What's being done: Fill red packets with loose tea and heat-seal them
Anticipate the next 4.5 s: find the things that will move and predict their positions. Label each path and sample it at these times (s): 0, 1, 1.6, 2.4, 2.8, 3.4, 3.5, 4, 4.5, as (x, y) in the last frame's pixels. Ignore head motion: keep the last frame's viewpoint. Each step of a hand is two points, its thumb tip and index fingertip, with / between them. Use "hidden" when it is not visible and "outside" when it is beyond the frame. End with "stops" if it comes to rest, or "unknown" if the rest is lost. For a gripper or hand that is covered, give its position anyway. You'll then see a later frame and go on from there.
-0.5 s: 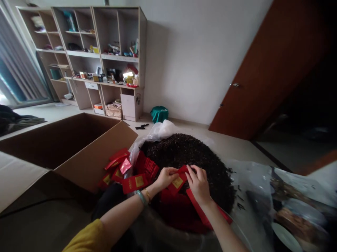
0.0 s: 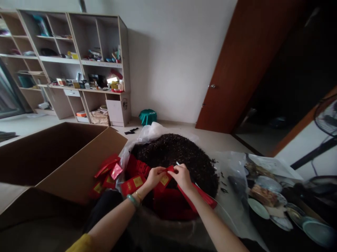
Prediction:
red tea packet with gold label: (166, 178) (173, 170) (168, 177) (167, 173) (165, 169) (162, 167) stops
left hand: (167, 171)/(169, 169) (167, 180)/(170, 165) (163, 178)/(169, 169) (164, 178)/(168, 167) (162, 175)/(163, 165) (163, 172)/(161, 163) stops
right hand: (169, 167)/(173, 171) (171, 169)/(168, 168) (169, 170)/(164, 171) (173, 162)/(161, 171) (179, 162)/(170, 166) (165, 188)/(162, 170) (166, 188)/(162, 172) (169, 180)/(167, 174) (165, 161)/(165, 157)

